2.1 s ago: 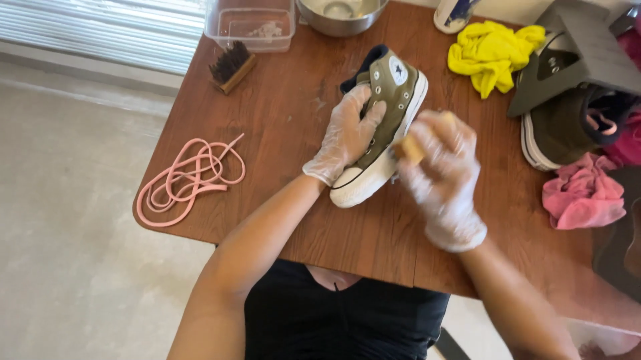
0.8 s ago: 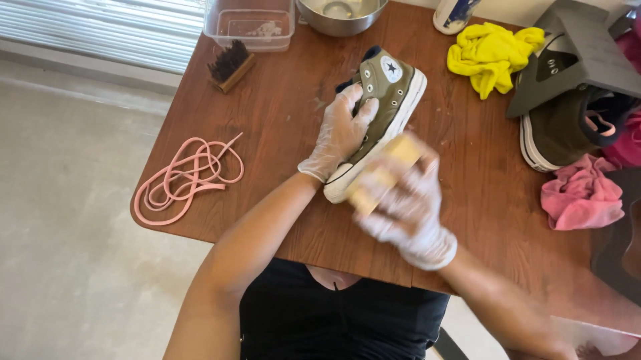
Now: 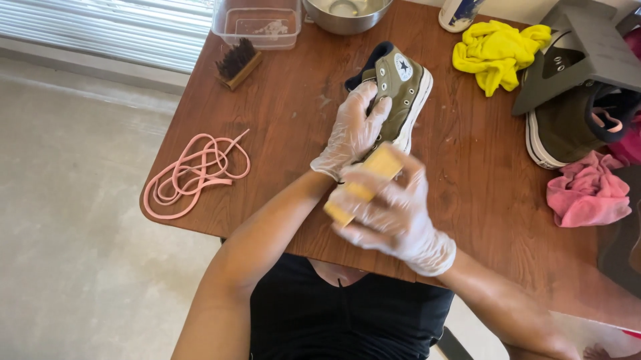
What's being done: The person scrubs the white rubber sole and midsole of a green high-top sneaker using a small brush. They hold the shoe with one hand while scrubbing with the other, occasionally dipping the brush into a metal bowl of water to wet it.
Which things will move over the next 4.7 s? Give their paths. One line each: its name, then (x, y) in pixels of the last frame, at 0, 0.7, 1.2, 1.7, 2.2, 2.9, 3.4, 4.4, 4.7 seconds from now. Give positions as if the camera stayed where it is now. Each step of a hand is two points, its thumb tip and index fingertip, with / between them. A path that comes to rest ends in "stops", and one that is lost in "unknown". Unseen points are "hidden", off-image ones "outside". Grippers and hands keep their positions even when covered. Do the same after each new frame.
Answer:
wooden brush with blue bristles: (364, 186) (415, 133) (416, 132) (418, 133) (396, 168) (414, 143) (422, 136) (371, 187) (405, 151)
left hand: (395, 98)/(387, 85) (395, 99)/(386, 83) (395, 99)/(386, 85) (392, 98)/(386, 90) (393, 98)/(382, 83) (392, 97)/(380, 82) (392, 97)/(382, 85) (387, 100)/(379, 102) (388, 101)/(382, 96)
right hand: (336, 223)/(335, 202) (403, 149)/(422, 111) (406, 146)/(423, 111) (407, 150)/(429, 110) (376, 211)/(389, 163) (405, 166)/(420, 116) (400, 168)/(423, 119) (352, 224)/(357, 194) (375, 184)/(388, 141)

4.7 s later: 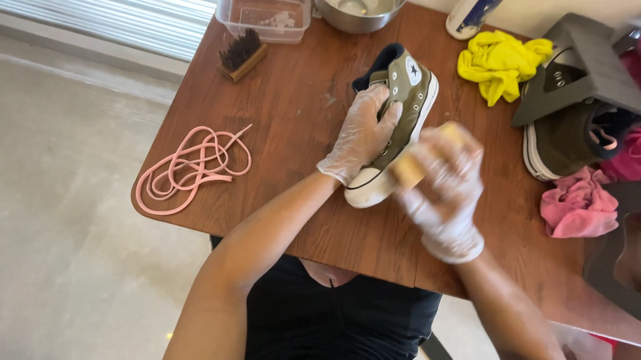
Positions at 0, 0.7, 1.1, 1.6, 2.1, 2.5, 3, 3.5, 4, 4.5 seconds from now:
wooden brush with blue bristles: (425, 157) (359, 207) (434, 129) (400, 174) (367, 204) (438, 138) (371, 208) (358, 208) (432, 139) (434, 139)
left hand: (401, 104)/(393, 98) (403, 98)/(392, 84) (408, 100)/(399, 88) (398, 102)/(391, 100) (403, 101)/(393, 91) (405, 99)/(392, 84) (399, 100)/(388, 85) (400, 101)/(394, 92) (405, 99)/(393, 83) (406, 99)/(391, 81)
right hand: (391, 189)/(408, 146) (336, 244)/(335, 226) (433, 143)/(448, 108) (372, 216)/(376, 187) (345, 243)/(341, 225) (434, 156)/(450, 115) (347, 250)/(347, 223) (335, 237)/(332, 222) (420, 158)/(441, 122) (427, 154)/(445, 116)

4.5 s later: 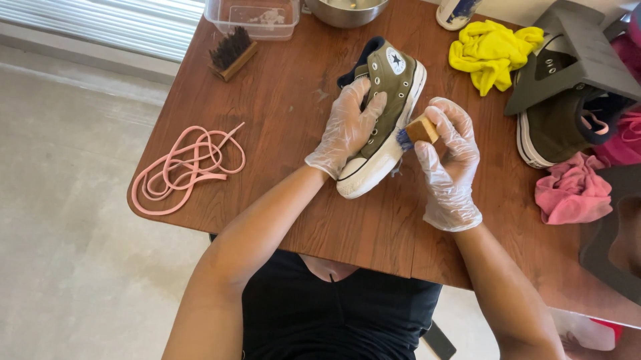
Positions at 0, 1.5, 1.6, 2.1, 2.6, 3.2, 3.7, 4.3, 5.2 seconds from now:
wooden brush with blue bristles: (421, 131) (415, 137) (389, 166) (398, 160) (416, 138) (380, 176) (419, 137) (393, 165) (422, 133)
right hand: (414, 146)/(430, 108) (398, 168)/(415, 121) (359, 213)/(369, 161) (364, 193)/(377, 156) (398, 162)/(419, 125) (348, 218)/(358, 182) (393, 159)/(408, 128) (365, 208)/(377, 169) (401, 154)/(423, 120)

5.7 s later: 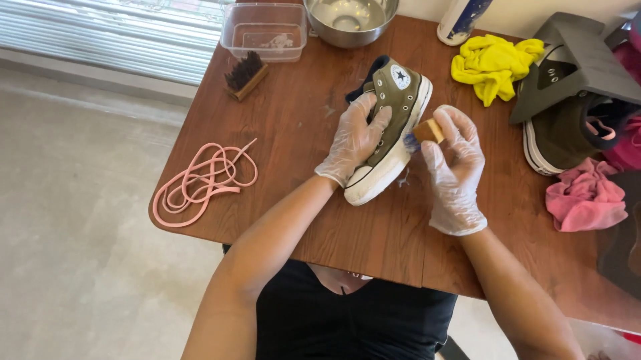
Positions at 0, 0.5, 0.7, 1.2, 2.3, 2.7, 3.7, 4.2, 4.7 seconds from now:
green high-top sneaker without laces: (392, 129) (394, 131) (394, 130) (391, 129) (370, 150) (368, 157) (392, 163) (380, 162) (373, 156)
wooden brush with blue bristles: (427, 133) (424, 134) (422, 143) (429, 138) (497, 119) (498, 117) (484, 78) (286, 8) outside
left hand: (400, 108)/(386, 94) (401, 113)/(391, 103) (399, 113)/(389, 107) (397, 109)/(384, 96) (397, 134)/(385, 135) (358, 147)/(356, 110) (376, 169)/(361, 150) (376, 166)/(371, 153) (360, 155)/(366, 154)
right hand: (422, 146)/(439, 113) (412, 149)/(427, 118) (393, 176)/(408, 138) (420, 148)/(432, 124) (502, 125)/(518, 97) (502, 119)/(518, 94) (515, 79)/(490, 58) (272, 9)/outside outside

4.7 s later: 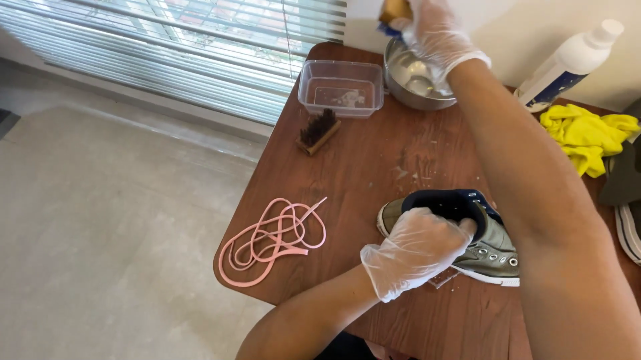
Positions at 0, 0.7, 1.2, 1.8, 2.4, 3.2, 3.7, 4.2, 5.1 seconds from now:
wooden brush with blue bristles: (397, 17) (417, 67) (426, 28) (407, 32) (394, 51) (407, 63) (348, 66) (338, 84) (355, 58)
left hand: (443, 231)/(453, 233) (439, 228)/(453, 227) (448, 226)/(458, 222) (439, 223)/(454, 224) (439, 225)/(459, 219) (438, 226)/(456, 220) (442, 234)/(454, 233) (443, 230)/(451, 235) (445, 235)/(456, 231)
right hand: (391, 24)/(393, 13) (408, 63)/(421, 67) (410, 24)/(427, 21) (415, 20)/(419, 9) (399, 48)/(397, 35) (406, 60)/(404, 43) (355, 68)/(341, 45) (343, 86)/(331, 69) (359, 54)/(355, 44)

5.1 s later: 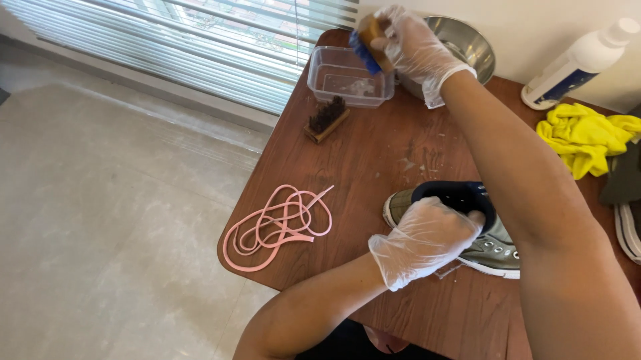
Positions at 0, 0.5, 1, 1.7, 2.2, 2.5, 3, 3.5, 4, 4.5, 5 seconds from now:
green high-top sneaker without laces: (465, 227) (492, 237) (502, 235) (507, 240) (499, 232) (502, 230) (500, 230) (499, 223) stops
wooden brush with blue bristles: (372, 45) (477, 38) (602, 120) (621, 242) (559, 263) (556, 251) (570, 252) (518, 268) (536, 259) (563, 248) (507, 275)
left hand: (451, 228)/(463, 224) (473, 249)/(478, 210) (495, 231)/(475, 205) (502, 215)/(457, 211) (505, 218)/(463, 194) (510, 216)/(467, 189) (503, 212)/(461, 186) (506, 208)/(462, 180) (499, 207)/(464, 191) (503, 209)/(467, 189) (498, 205)/(465, 195)
right hand: (376, 41)/(373, 31) (489, 36)/(500, 28) (634, 131)/(617, 108) outside (537, 298)/(546, 261) (520, 276)/(524, 250) (514, 271)/(584, 236) (483, 294)/(551, 254) (486, 284)/(551, 276) (506, 269)/(577, 279) (476, 304)/(538, 296)

